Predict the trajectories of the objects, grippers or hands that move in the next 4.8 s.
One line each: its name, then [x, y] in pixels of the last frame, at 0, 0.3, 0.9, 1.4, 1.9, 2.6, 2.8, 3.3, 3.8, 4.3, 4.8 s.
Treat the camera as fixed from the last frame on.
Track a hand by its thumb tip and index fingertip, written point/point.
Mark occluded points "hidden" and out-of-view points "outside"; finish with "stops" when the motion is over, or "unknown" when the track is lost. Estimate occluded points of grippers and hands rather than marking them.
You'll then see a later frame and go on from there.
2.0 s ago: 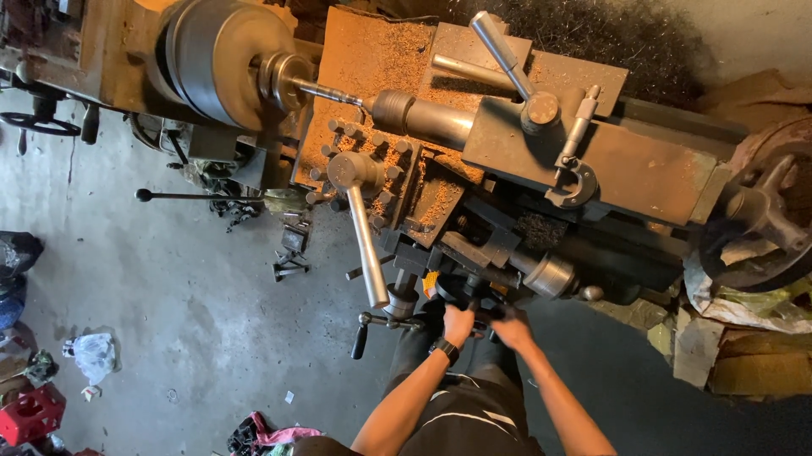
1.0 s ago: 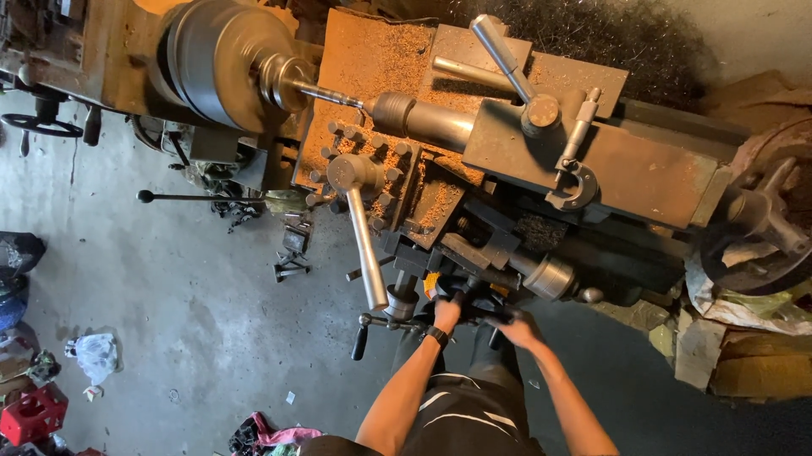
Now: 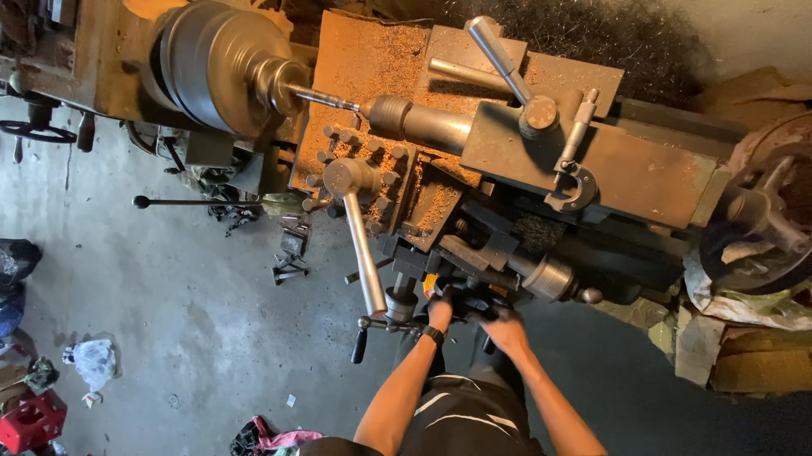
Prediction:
left hand: [451, 299]/[448, 290] [466, 292]/[453, 295] [478, 304]/[463, 309] [470, 323]/[466, 309] [467, 324]/[457, 304] [475, 325]/[457, 316] [481, 322]/[461, 310] [484, 321]/[466, 310] [488, 318]/[473, 303] stops
right hand: [470, 326]/[484, 328] [465, 318]/[479, 322] [491, 299]/[493, 304] [500, 304]/[503, 296] [497, 303]/[504, 293] [495, 301]/[502, 294] [496, 301]/[506, 298] [498, 300]/[506, 299] [512, 297]/[509, 297] [497, 300]/[498, 301] [500, 302]/[501, 301]

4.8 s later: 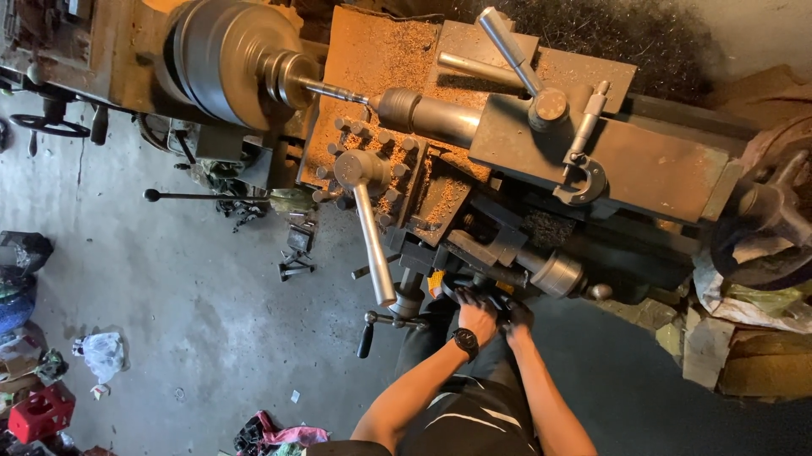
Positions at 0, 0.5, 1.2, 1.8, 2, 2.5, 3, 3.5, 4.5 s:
left hand: [499, 318]/[488, 304] [504, 319]/[494, 305] [502, 321]/[493, 302] [499, 325]/[487, 303] [494, 326]/[487, 302] [481, 319]/[478, 303] [485, 321]/[485, 304] [489, 326]/[490, 302] [498, 319]/[498, 305]
right hand: [509, 302]/[509, 301] [510, 302]/[509, 302] [511, 303]/[509, 304] [503, 313]/[507, 304] [496, 319]/[504, 310] [499, 317]/[507, 318] [500, 316]/[505, 317] [519, 302]/[516, 296] [508, 305]/[510, 304]

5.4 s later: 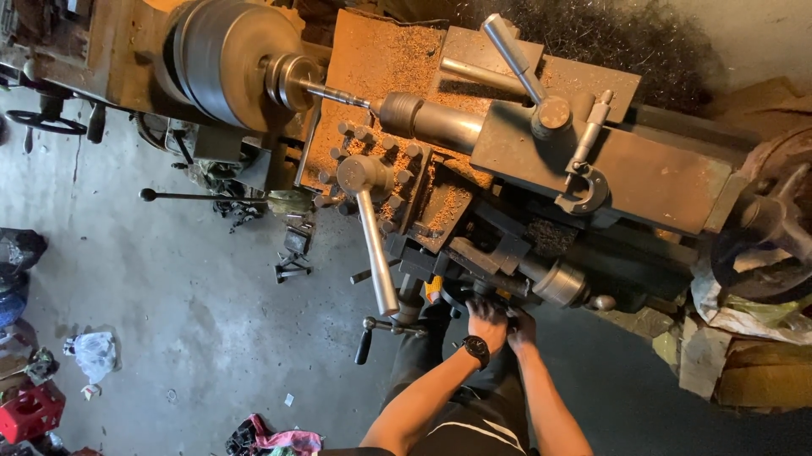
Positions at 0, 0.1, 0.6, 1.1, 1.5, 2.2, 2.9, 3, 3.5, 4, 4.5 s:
micrometer: [580, 156] [580, 156] [580, 156] [580, 156] [580, 156] [588, 155] [246, 341] [223, 302] [278, 145] [350, 100] [359, 98]
small black switch lever: [183, 148] [183, 148] [183, 148] [161, 147] [160, 140] [169, 146] stops
left hand: [506, 322]/[507, 308] [507, 324]/[508, 311] [458, 334]/[463, 324] [162, 152]/[147, 159] [163, 152]/[164, 141] [266, 295]/[267, 283] [182, 316]/[217, 300] [178, 283]/[200, 271] [271, 151]/[285, 139] [319, 111]/[363, 115] [326, 108]/[366, 115]
right hand: [511, 311]/[510, 308] [510, 309]/[508, 305] [509, 304]/[501, 302] [525, 362]/[518, 353] outside [577, 184]/[593, 162] [234, 336]/[247, 334] [207, 298]/[214, 295] [250, 144]/[254, 127] [334, 96]/[332, 84] [338, 98]/[365, 90]

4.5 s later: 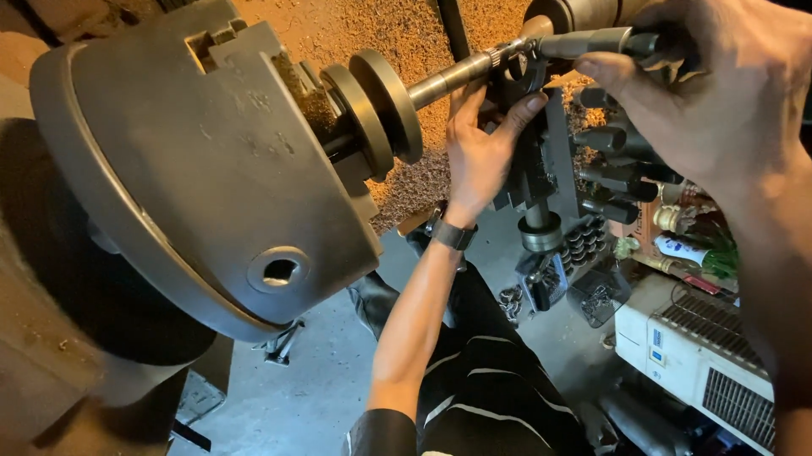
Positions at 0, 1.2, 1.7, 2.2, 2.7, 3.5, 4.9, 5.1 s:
micrometer: [558, 48] [561, 47] [561, 45] [562, 45] [561, 40] [561, 42] [764, 320] [751, 326]
round steel lathe chuck: [216, 171] [216, 171] [216, 171] [216, 171] [216, 171] [216, 171] [227, 215] [239, 207]
left hand: [533, 108]/[506, 77] [540, 103]/[522, 70] [539, 99]/[525, 72] [539, 102]/[520, 71] [540, 98]/[527, 75] [540, 102]/[523, 75] [186, 203]/[69, 192] [132, 250]/[188, 249]
right hand: [588, 68]/[632, 14] [605, 58]/[645, 17] [597, 50]/[633, 11] [591, 62]/[633, 17] [593, 51]/[628, 3] [605, 50]/[638, 12] [735, 337]/[748, 324] [725, 350]/[736, 334]

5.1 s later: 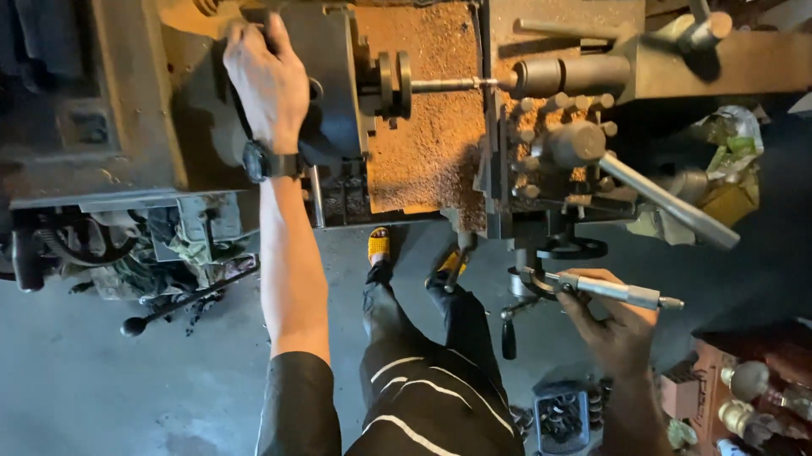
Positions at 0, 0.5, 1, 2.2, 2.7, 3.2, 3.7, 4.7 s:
micrometer: [584, 284] [534, 269] [500, 211] [530, 102] [527, 95] [527, 95] [524, 96] [521, 99]
left hand: [270, 18]/[281, 47] [299, 143]/[289, 135] [448, 176]/[458, 172] [479, 107]/[484, 101] stops
right hand: [561, 299]/[568, 282] [507, 262]/[511, 260] [463, 173]/[468, 167] [521, 80]/[537, 75] [509, 67]/[515, 45] [503, 64]/[515, 50] [489, 75]/[520, 37] [495, 73]/[509, 60]

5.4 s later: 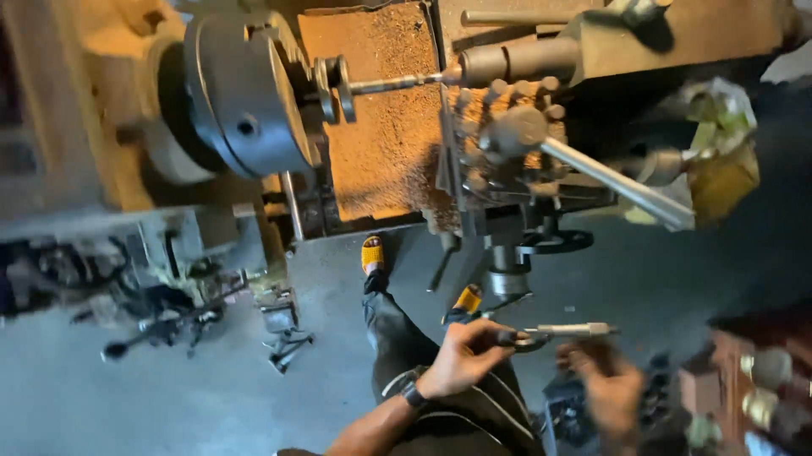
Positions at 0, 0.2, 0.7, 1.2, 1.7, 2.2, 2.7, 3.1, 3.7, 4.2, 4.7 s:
micrometer: [548, 332] [618, 346] [767, 95] [681, 32] stops
small black switch lever: [171, 256] [171, 256] [171, 256] [162, 251] [188, 246] stops
left hand: [512, 351]/[513, 337] [608, 395]/[613, 379] [198, 264]/[153, 293] [187, 271]/[185, 277] [487, 279]/[465, 281] [536, 268]/[495, 286] [539, 264]/[509, 267] [534, 281]/[504, 280] [530, 290]/[501, 285] [530, 289]/[507, 284] [534, 304]/[505, 302]
right hand: [571, 352]/[568, 348] [611, 369]/[620, 365] [777, 124]/[803, 105] [749, 47]/[757, 31] [620, 241]/[616, 239] [596, 238]/[589, 221] [581, 247]/[584, 244] [582, 241]/[579, 236] [583, 239]/[584, 230] [581, 238]/[585, 231] [582, 245]/[579, 238]

